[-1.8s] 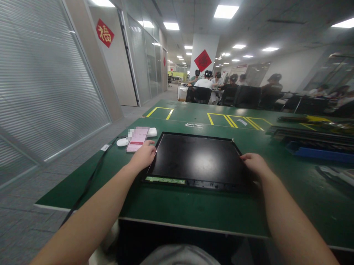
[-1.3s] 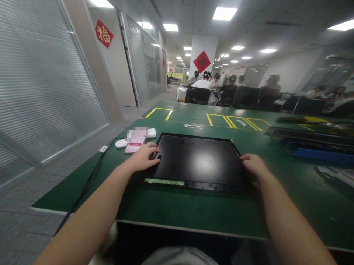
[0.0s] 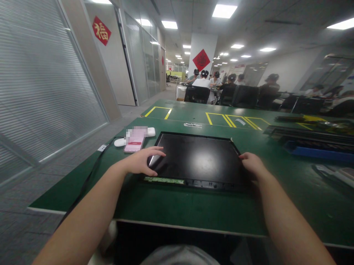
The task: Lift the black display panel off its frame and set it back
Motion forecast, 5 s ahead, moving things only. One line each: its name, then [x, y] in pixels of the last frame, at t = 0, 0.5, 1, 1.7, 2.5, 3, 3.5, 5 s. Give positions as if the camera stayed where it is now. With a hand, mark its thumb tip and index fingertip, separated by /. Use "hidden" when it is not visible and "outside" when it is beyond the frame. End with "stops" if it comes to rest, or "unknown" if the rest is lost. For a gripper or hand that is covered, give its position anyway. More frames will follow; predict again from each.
left hand: [155, 174]/[165, 156] [160, 163]/[161, 152] [155, 152]/[158, 150] [152, 154]/[159, 149] [153, 153]/[159, 149] [153, 154]/[156, 146] [153, 153]/[157, 152] [161, 149]/[157, 142]

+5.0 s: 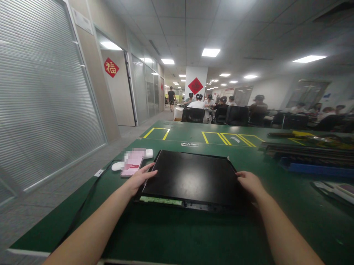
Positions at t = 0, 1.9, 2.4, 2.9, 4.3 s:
black display panel: [194, 174] [198, 164] [232, 159] [259, 159] [254, 164]
left hand: [159, 172]/[155, 164] [150, 163]/[152, 154] [162, 179]/[162, 170] [160, 182]/[161, 172] [160, 182]/[162, 175]
right hand: [239, 179]/[235, 176] [245, 161]/[238, 163] [265, 159]/[258, 161] [274, 165]/[284, 163] [262, 177]/[266, 175]

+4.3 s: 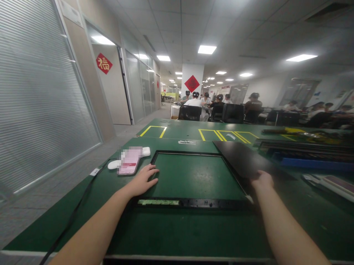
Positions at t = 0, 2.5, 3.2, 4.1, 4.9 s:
black display panel: [249, 159] [202, 159] [187, 159] [186, 162] [188, 164]
left hand: [158, 180]/[160, 172] [147, 160]/[151, 156] [139, 159]/[143, 150] [147, 163]/[150, 153] [149, 164]/[151, 154]
right hand: [255, 171]/[260, 170] [248, 160]/[249, 160] unknown

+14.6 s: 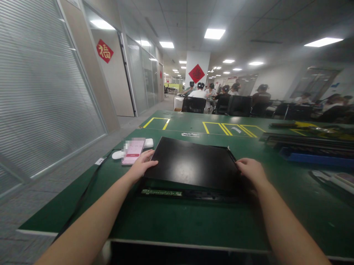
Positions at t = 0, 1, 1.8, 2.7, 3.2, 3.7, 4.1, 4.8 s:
left hand: [158, 161]/[159, 152] [158, 166]/[157, 162] [160, 174]/[160, 160] [153, 190]/[166, 172] [152, 190]/[164, 173] [155, 169]/[160, 162] [150, 165]/[159, 161] [149, 165]/[160, 164]
right hand: [238, 163]/[236, 166] [239, 162]/[238, 164] [239, 163]/[237, 165] [230, 167]/[224, 166] [229, 166]/[224, 166] [234, 163]/[229, 162] [236, 168]/[231, 166] [238, 171]/[233, 169]

